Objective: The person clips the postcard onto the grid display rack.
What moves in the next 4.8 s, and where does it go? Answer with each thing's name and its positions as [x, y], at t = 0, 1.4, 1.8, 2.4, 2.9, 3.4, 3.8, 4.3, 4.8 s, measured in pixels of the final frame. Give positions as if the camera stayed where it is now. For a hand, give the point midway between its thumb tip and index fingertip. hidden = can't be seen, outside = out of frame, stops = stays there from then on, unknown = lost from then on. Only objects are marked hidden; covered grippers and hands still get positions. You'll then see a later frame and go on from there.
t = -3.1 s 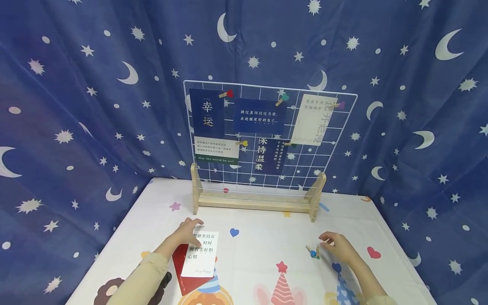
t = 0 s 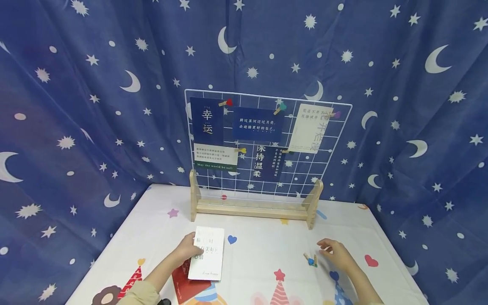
white postcard with green Chinese text: [207, 252] [214, 228] [219, 223] [227, 219] [233, 216] [238, 215] [241, 212] [245, 214] [247, 214]
wooden clip with green heart: [316, 260] [316, 260] [316, 260] [316, 260] [318, 259] [318, 253] [318, 240] [321, 229] [320, 223]
left hand: [201, 244] [208, 226] [213, 221] [221, 216] [227, 215] [232, 212] [235, 210] [239, 211] [241, 211]
right hand: [318, 249] [320, 258] [318, 259] [316, 258] [318, 257] [319, 250] [317, 239] [319, 227] [316, 223]

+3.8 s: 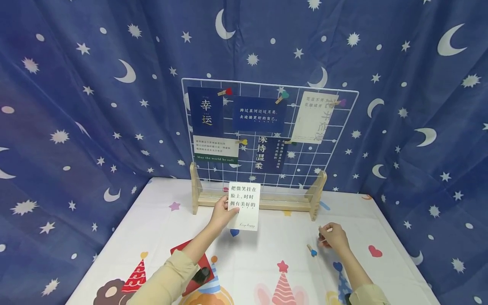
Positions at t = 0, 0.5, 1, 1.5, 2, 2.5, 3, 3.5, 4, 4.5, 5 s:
white postcard with green Chinese text: [243, 206] [247, 207] [249, 208] [254, 207] [263, 208] [274, 201] [276, 197] [283, 194] [295, 187] [299, 176] [301, 170]
wooden clip with green heart: [321, 232] [325, 222] [324, 215] [323, 209] [321, 207] [322, 202] [327, 193] [332, 183] [330, 173] [331, 158] [324, 149]
left hand: [236, 204] [240, 205] [243, 205] [247, 204] [256, 205] [265, 202] [268, 197] [274, 193] [285, 186] [289, 176] [290, 170]
right hand: [320, 231] [323, 220] [319, 215] [325, 208] [325, 205] [323, 201] [329, 194] [336, 183] [334, 171] [334, 156] [327, 146]

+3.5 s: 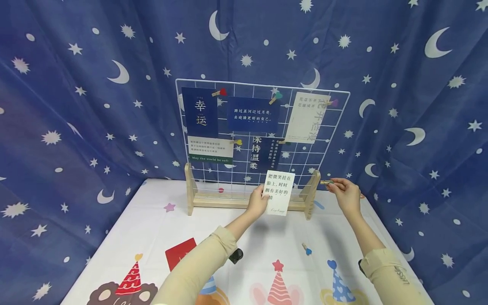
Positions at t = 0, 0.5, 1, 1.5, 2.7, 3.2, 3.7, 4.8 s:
white postcard with green Chinese text: [278, 193] [289, 186] [294, 175] [295, 169] stops
wooden clip with green heart: [326, 182] [323, 172] [324, 158] [317, 149] [316, 150] stops
left hand: [269, 192] [279, 185] [283, 176] [284, 169] [286, 168] [285, 167] [284, 169] [280, 170]
right hand: [330, 182] [327, 170] [327, 156] [321, 146] [316, 147] [315, 148] [314, 147] [318, 152]

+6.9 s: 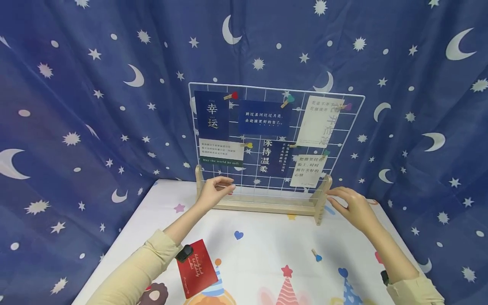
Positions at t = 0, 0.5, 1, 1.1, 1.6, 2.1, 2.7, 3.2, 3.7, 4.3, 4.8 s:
red postcard: [196, 268] [196, 268] [196, 268] [196, 268] [196, 268] [196, 268] [196, 268] [196, 266] [197, 270] [200, 269] [207, 244]
left hand: [233, 185] [215, 195] [188, 219] [184, 223] [184, 235] [186, 243] [187, 250] [186, 252] [186, 256] [189, 252] [194, 235]
right hand: [327, 197] [328, 217] [331, 236] [329, 237] [324, 244] [321, 243] [319, 239] [323, 243] [326, 246] [325, 247] [322, 250]

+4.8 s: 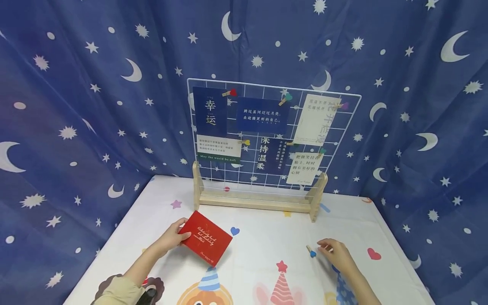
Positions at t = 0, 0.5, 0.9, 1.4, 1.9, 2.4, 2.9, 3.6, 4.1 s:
red postcard: [206, 238] [209, 223] [215, 217] [225, 210] [228, 205] [227, 202] [225, 201] [223, 197] [224, 192]
wooden clip with blue heart: [311, 252] [311, 252] [311, 252] [311, 251] [309, 252] [309, 252] [307, 242] [292, 225] [284, 213]
left hand: [191, 231] [194, 222] [201, 215] [209, 208] [212, 204] [212, 201] [211, 198] [209, 196] [211, 191]
right hand: [317, 247] [313, 249] [312, 251] [312, 255] [312, 256] [314, 255] [311, 245] [294, 227] [284, 213]

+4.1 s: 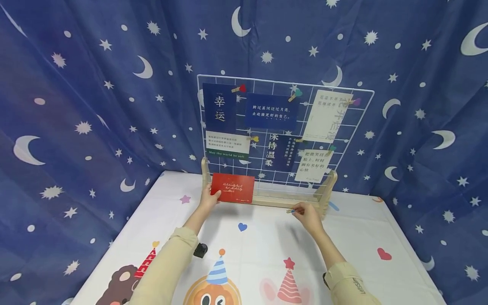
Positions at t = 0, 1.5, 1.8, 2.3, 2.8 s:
red postcard: [232, 188] [232, 180] [231, 179] [232, 178] hidden
wooden clip with blue heart: [292, 210] [252, 165] [252, 164] [252, 166] hidden
left hand: [219, 187] [219, 178] stops
right hand: [292, 211] [255, 164] stops

